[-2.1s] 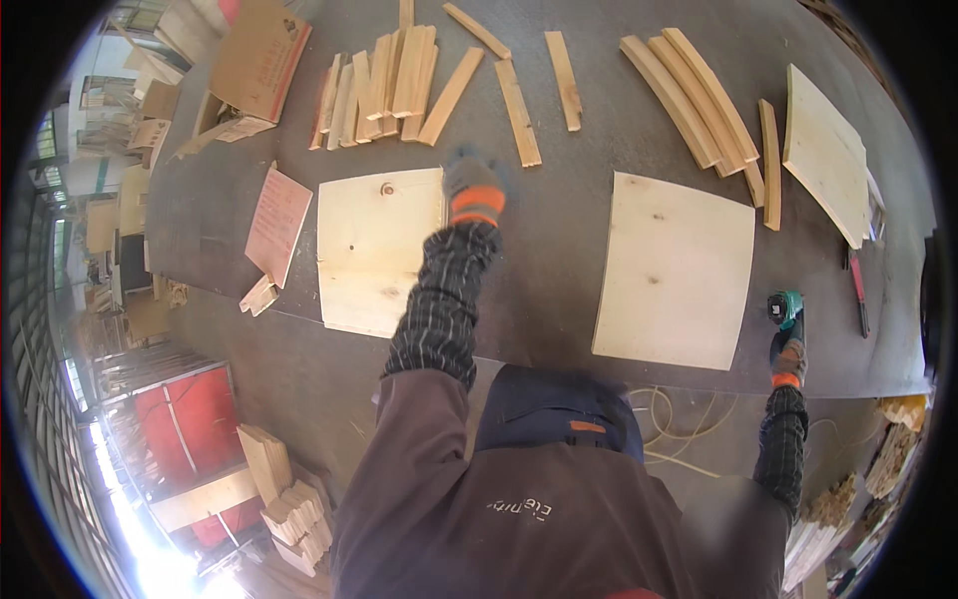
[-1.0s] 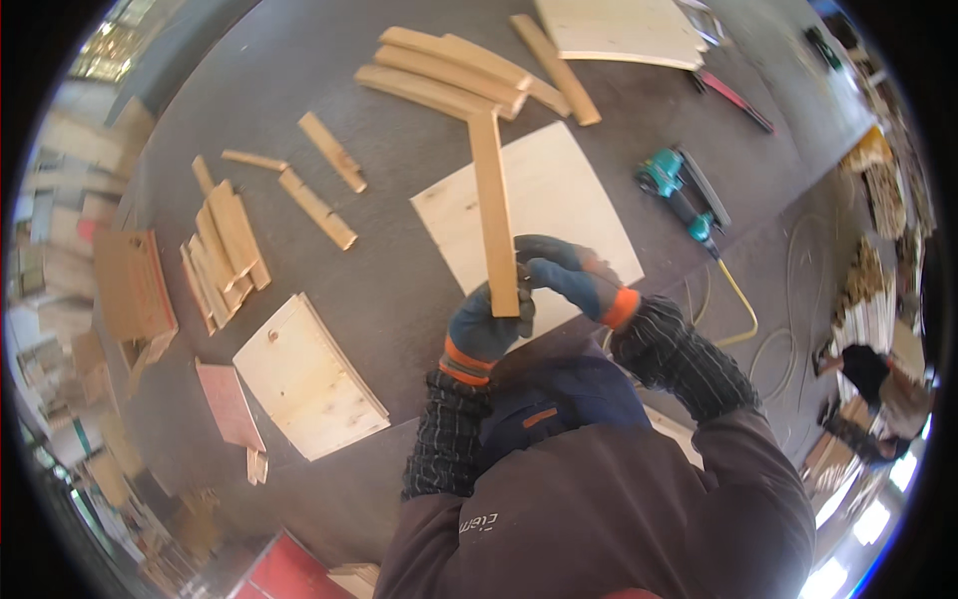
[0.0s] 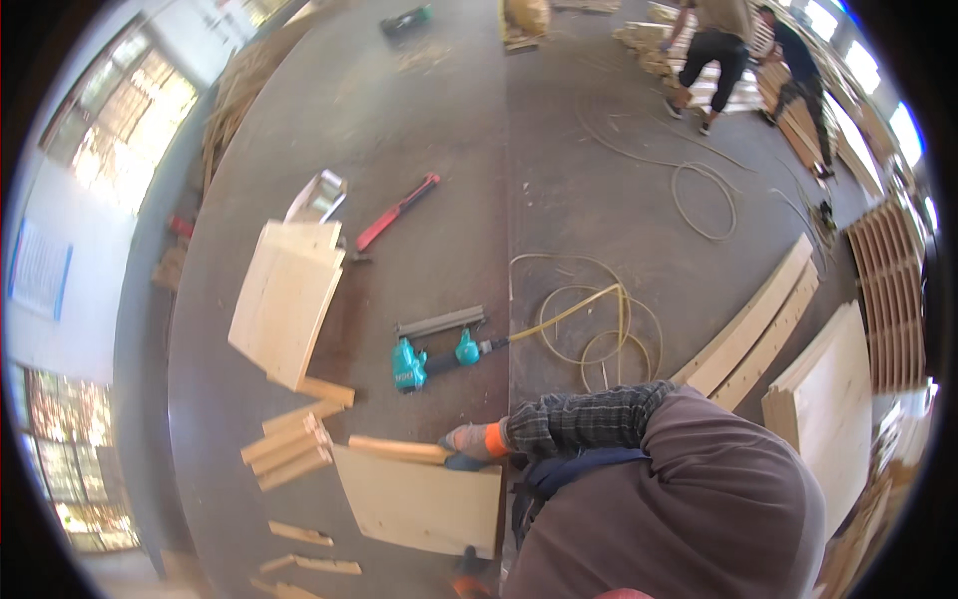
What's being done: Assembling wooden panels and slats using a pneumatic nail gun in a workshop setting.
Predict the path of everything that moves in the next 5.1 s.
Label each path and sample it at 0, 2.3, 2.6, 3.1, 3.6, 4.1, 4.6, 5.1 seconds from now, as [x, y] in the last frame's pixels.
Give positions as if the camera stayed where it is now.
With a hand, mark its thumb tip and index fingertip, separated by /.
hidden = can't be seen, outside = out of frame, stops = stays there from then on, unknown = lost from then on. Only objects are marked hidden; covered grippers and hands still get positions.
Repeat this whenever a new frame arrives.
square plywood panel: [424, 505] [432, 543] stops
short straight wooden slat: [400, 448] [405, 543] [407, 543] [408, 541] [407, 545] [402, 542] stops
left hand: [471, 550]/[463, 552] [334, 519]/[339, 505] [338, 517]/[344, 502] [337, 506]/[343, 497] [347, 510]/[351, 508] [350, 507]/[353, 507] [353, 509]/[354, 498] [350, 517]/[355, 506]
right hand: [450, 468]/[446, 459] [467, 539]/[451, 529] [473, 541]/[461, 531] [474, 541]/[464, 529] [476, 547]/[465, 527] [493, 545]/[455, 521] [496, 545]/[451, 527] [499, 546]/[454, 531]

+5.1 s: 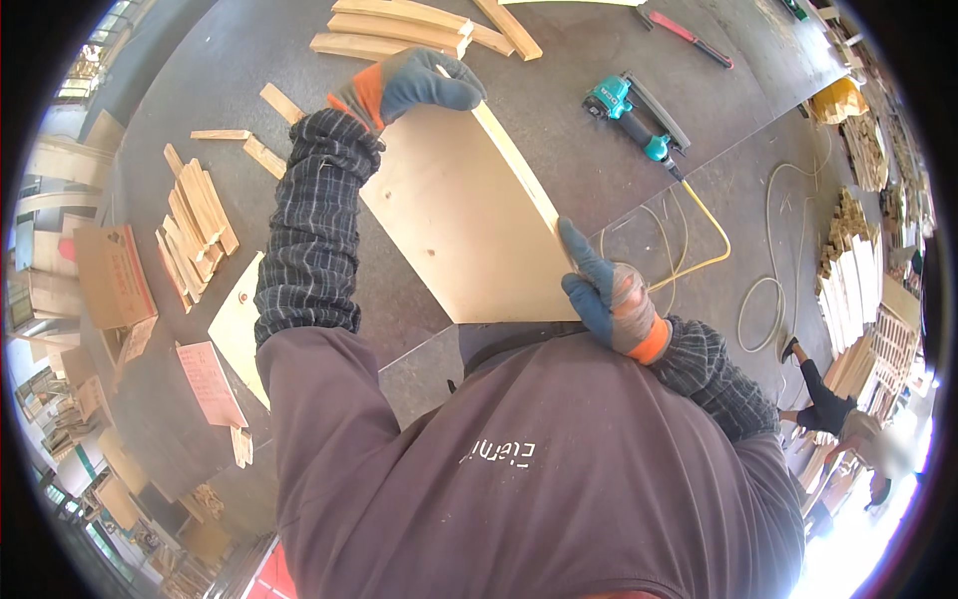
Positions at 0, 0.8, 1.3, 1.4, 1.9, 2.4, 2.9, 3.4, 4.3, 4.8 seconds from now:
teal pneumatic nail gun: [635, 118] [635, 118] [635, 118] [635, 118] [635, 118] [635, 118] [635, 118] [629, 111] [564, 224] [557, 217]
square plywood panel: [465, 225] [463, 224] [464, 225] [464, 224] [467, 225] [469, 219] [462, 213] [429, 218] [434, 225] [437, 231]
short straight wooden slat: [518, 165] [516, 165] [516, 165] [517, 164] [524, 180] [520, 176] [514, 173] [488, 177] hidden hidden
left hand: [471, 97]/[472, 100] [475, 94]/[473, 99] [474, 100]/[476, 99] [475, 99]/[476, 99] [471, 102]/[472, 96] [459, 109]/[466, 103] [448, 118]/[460, 107] [431, 123]/[419, 117] [430, 182]/[425, 178] [432, 196]/[427, 191]
right hand: [576, 288]/[570, 223] [576, 287]/[568, 223] [575, 286]/[571, 223] [575, 287]/[570, 225] [581, 271]/[563, 238] [583, 276]/[558, 254] [593, 268]/[564, 239] [634, 136]/[647, 101] [587, 263]/[582, 254] [576, 256]/[574, 252]

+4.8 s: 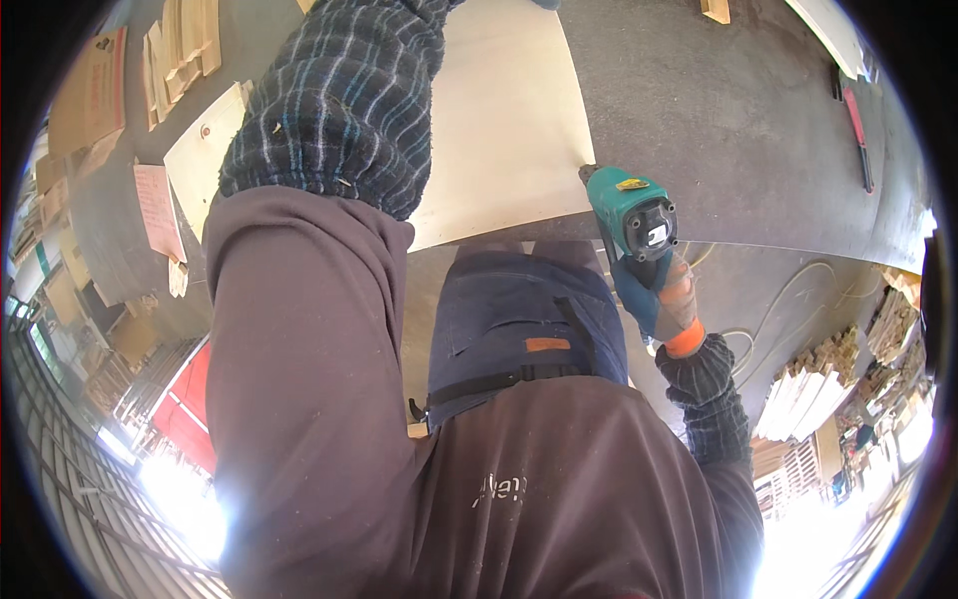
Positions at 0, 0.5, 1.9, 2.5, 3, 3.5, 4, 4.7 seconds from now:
teal pneumatic nail gun: [632, 222] [667, 199] [614, 39] [614, 85] [617, 134] [629, 177] [632, 208] [767, 135]
square plywood panel: [472, 127] [468, 122] [480, 129] [472, 133] [462, 133] [450, 123] [451, 126] [460, 130]
left hand: [486, 83]/[483, 73] [531, 54]/[529, 44] [534, 19]/[541, 19] [544, 24]/[548, 19] outside [500, 75]/[493, 45] [504, 75]/[495, 42] [458, 32]/[432, 8]
right hand: [619, 269]/[620, 261] [649, 254]/[650, 240] [609, 84]/[605, 79] [614, 138]/[607, 128] [616, 183]/[606, 166] [624, 225]/[622, 207] [622, 253]/[621, 228] [766, 171]/[777, 141]

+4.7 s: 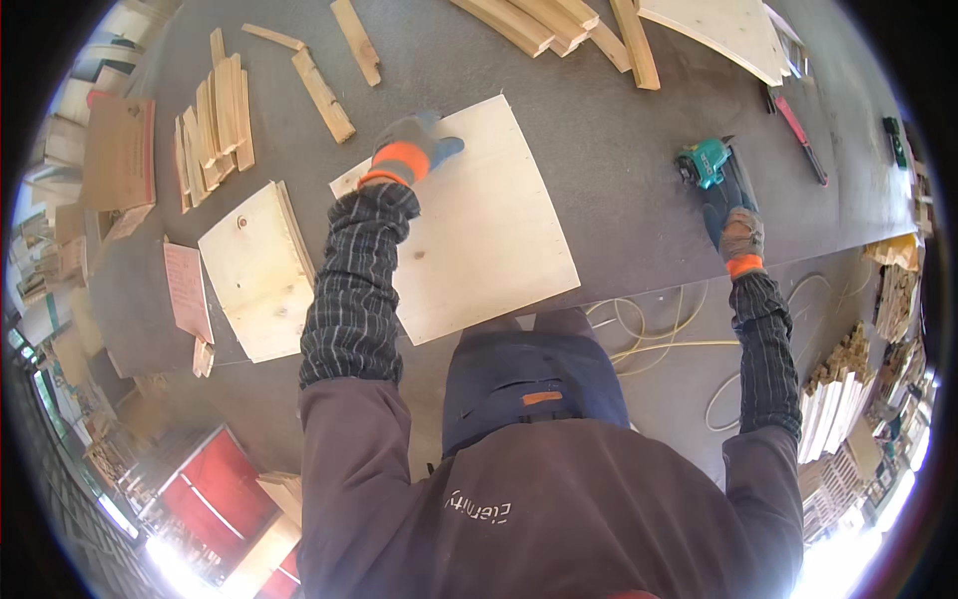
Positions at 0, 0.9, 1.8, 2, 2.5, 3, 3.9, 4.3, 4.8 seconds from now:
square plywood panel: [464, 225] [484, 242] [473, 249] [463, 253] [448, 242] [444, 259] [402, 255] [413, 239] [439, 216]
short straight wooden slat: hidden [591, 243] [573, 247] [563, 247] [560, 241] [570, 234] [551, 255] [549, 243] hidden
long curved wooden slat: [542, 13] [542, 13] [542, 13] [542, 13] [542, 13] outside [342, 382] [365, 345] [425, 227]
left hand: [456, 141]/[434, 120] [484, 344]/[489, 340] [470, 341]/[488, 349] [459, 349]/[480, 361] [415, 338]/[439, 332] [428, 322]/[454, 317] [413, 306]/[472, 303] [408, 275]/[467, 281] [243, 216]/[260, 193]
right hand: [721, 209]/[724, 178] [592, 251]/[586, 218] [640, 181]/[649, 148] [598, 93]/[608, 63] [553, 20]/[571, 0] [621, 60]/[610, 50] [632, 324]/[608, 288] [622, 320]/[617, 260] [615, 244]/[620, 182]

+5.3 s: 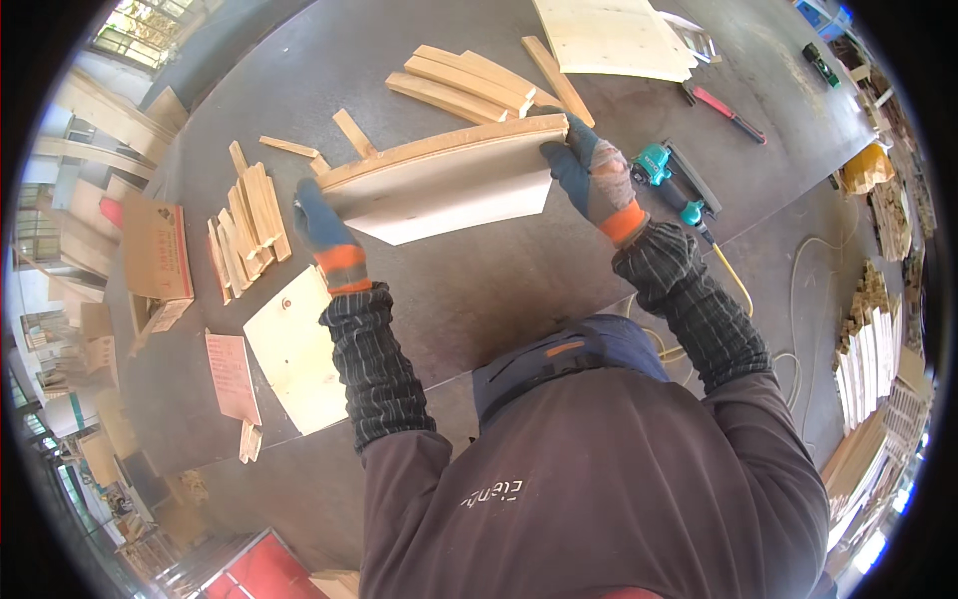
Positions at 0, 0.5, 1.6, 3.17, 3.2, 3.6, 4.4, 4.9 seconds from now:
square plywood panel: [449, 192] [442, 182] [505, 271] [479, 314] [478, 312] [483, 307] [494, 284] [495, 291]
long curved wooden slat: [442, 142] [435, 117] [501, 188] [460, 140] stops
long curved wooden slat: [469, 82] [469, 82] [469, 82] [469, 82] [469, 82] [480, 99] [478, 221] [479, 235]
left hand: [305, 185]/[323, 182] [310, 150]/[328, 153] [402, 192]/[412, 209] [358, 296]/[375, 304] [358, 294]/[374, 302] [365, 272]/[377, 277] [379, 261]/[391, 259] [380, 267]/[391, 273]
right hand: [547, 149]/[547, 117] [541, 121]/[542, 112] [596, 177]/[597, 193] [518, 118]/[529, 93] [516, 120]/[528, 96] [540, 137]/[545, 120] [579, 208]/[561, 182] [569, 215]/[557, 202]

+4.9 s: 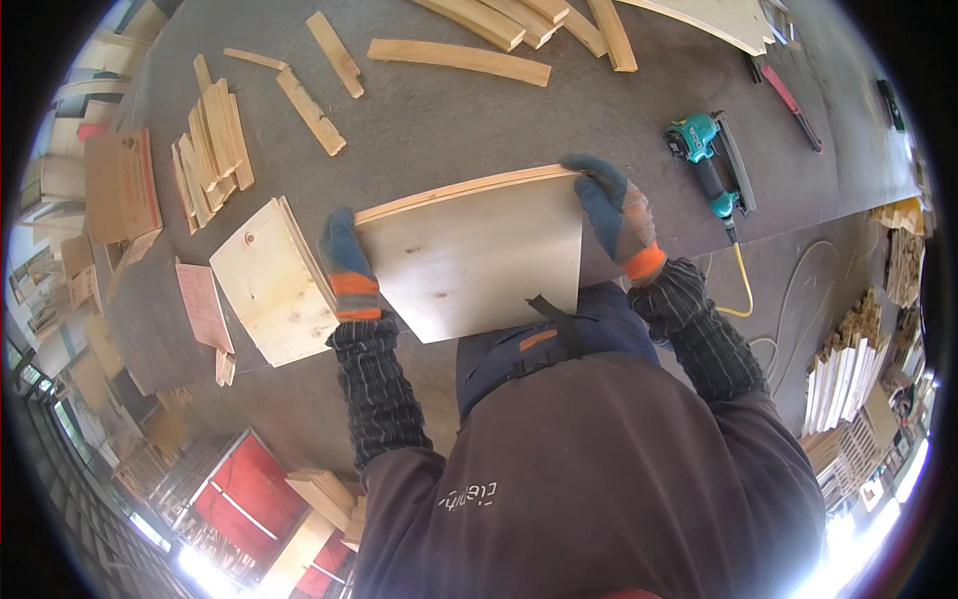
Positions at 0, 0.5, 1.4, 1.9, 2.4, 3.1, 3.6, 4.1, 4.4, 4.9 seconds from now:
teal pneumatic nail gun: [709, 162] [709, 162] [709, 162] [709, 162] [709, 162] [709, 162] [709, 162] [707, 151] [621, 170] [593, 164]
square plywood panel: [476, 258] [477, 263] [484, 248] stops
long curved wooden slat: [465, 187] [464, 186] [466, 160] hidden hidden hidden hidden hidden hidden hidden
left hand: [344, 211]/[358, 216] [352, 211]/[370, 212] [373, 188]/[373, 189] [388, 186]/[378, 190] [384, 193]/[375, 196] [398, 179]/[386, 174] [472, 166]/[463, 162] stops
right hand: [584, 183]/[571, 161] [581, 168]/[573, 152] [559, 145]/[556, 134] [561, 144]/[564, 134] [560, 151]/[564, 141] [558, 148]/[560, 141] [645, 139]/[657, 118] [705, 177]/[712, 152] [629, 190]/[625, 185] [600, 187]/[599, 186]

